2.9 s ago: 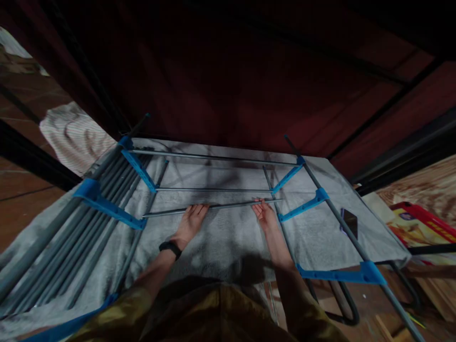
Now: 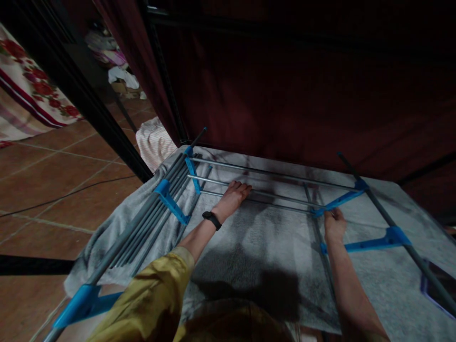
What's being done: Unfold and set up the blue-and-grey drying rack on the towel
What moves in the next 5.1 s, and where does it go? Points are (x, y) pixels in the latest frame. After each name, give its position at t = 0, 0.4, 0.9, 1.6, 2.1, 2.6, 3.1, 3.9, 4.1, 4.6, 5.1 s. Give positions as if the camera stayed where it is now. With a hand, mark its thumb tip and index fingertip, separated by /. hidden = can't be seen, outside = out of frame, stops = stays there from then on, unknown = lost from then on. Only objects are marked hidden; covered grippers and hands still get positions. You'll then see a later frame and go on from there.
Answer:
grey metal rod: (252, 192) (253, 188) (255, 184) (255, 182) (255, 184) (253, 193) (255, 189) (257, 185) (257, 187) (256, 188) (257, 192)

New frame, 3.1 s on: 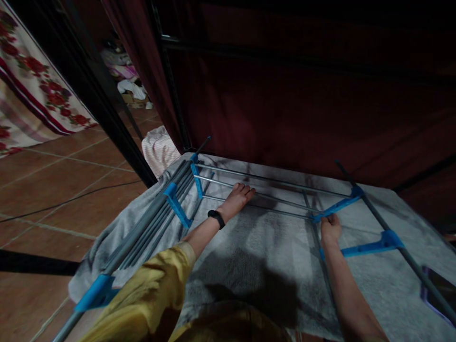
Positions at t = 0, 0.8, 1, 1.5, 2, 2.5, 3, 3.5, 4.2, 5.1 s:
left hand: (249, 197)/(256, 192) (250, 193)/(257, 189) (250, 194)/(257, 189) (250, 197)/(256, 191) (248, 200)/(255, 195) (249, 200)/(255, 194) (204, 185)/(192, 175) (202, 181)/(201, 175) stops
right hand: (323, 218)/(324, 217) (322, 216)/(324, 215) (322, 215)/(325, 215) (322, 218)/(324, 216) (320, 216)/(323, 213) (259, 202)/(252, 192) (256, 199)/(250, 194) (257, 198)/(249, 194) (258, 195)/(251, 191) (226, 186)/(221, 182)

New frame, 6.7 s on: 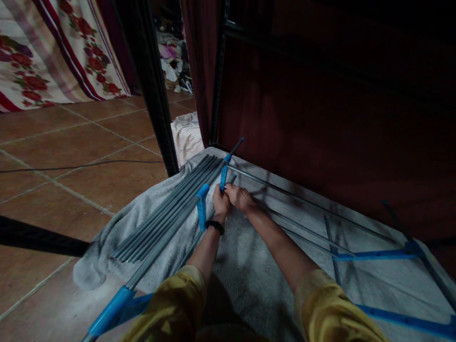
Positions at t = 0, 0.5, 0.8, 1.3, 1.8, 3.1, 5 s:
blue-and-grey drying rack frame: (299, 199) (299, 198) (299, 198) (301, 199) (292, 195) (286, 190) hidden
left hand: (227, 192)/(226, 191) (227, 192)/(227, 189) (228, 191)/(228, 190) (226, 196)/(228, 189) (240, 207)/(238, 193) (320, 210)/(326, 208) unknown
right hand: (226, 191)/(225, 191) (228, 193)/(225, 193) (228, 193)/(226, 192) (258, 210)/(253, 203) (324, 253)/(326, 241) (393, 248)/(388, 244) unknown

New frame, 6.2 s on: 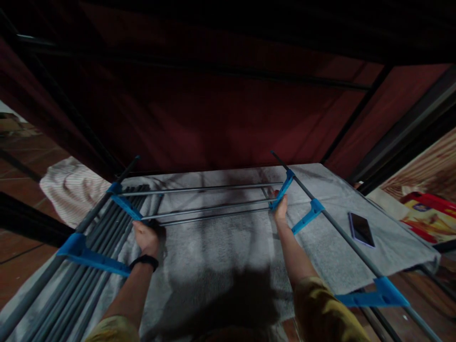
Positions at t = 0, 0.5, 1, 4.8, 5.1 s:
blue-and-grey drying rack frame: (204, 188) (200, 189) (200, 189) (215, 188) (215, 188)
left hand: (137, 225)/(143, 223) (187, 214)/(185, 205) (238, 190)/(239, 189) (223, 220)/(224, 219) (223, 219)/(224, 221)
right hand: (286, 196)/(276, 194) (282, 188)/(285, 180) (281, 186)/(283, 177) (271, 211)/(272, 209) unknown

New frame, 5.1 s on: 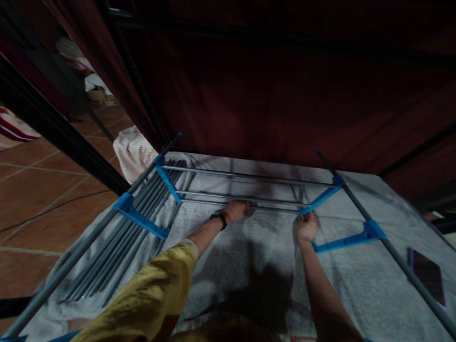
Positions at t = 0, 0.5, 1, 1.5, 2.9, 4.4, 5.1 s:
blue-and-grey drying rack frame: (246, 176) (234, 174) (233, 174) (233, 173) (244, 175) (234, 173) (235, 173)
left hand: (248, 209)/(248, 210) (251, 210)/(250, 208) (251, 208)/(250, 206) (251, 209)/(250, 207) (244, 210)/(244, 208) (205, 207)/(206, 205) (164, 176)/(160, 170)

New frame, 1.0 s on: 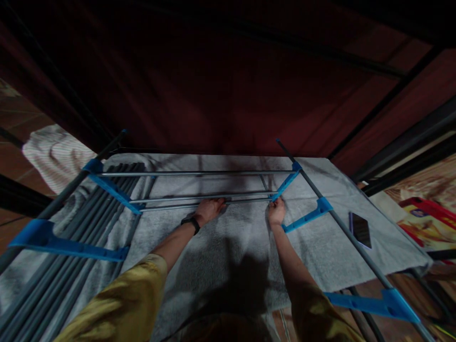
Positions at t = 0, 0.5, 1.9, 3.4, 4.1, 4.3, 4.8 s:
blue-and-grey drying rack frame: (202, 173) (202, 172) (213, 172) (203, 172) (200, 172) (201, 172) (209, 173)
left hand: (224, 206)/(224, 203) (225, 206)/(224, 204) (218, 209)/(218, 206) (171, 214)/(172, 212) (107, 187)/(101, 180) (106, 185)/(103, 179) (110, 187)/(99, 179)
right hand: (273, 204)/(273, 199) (273, 204)/(273, 198) (272, 204)/(272, 201) (274, 201)/(283, 188) (290, 175)/(296, 165) (291, 174)/(294, 166) (289, 174)/(294, 169)

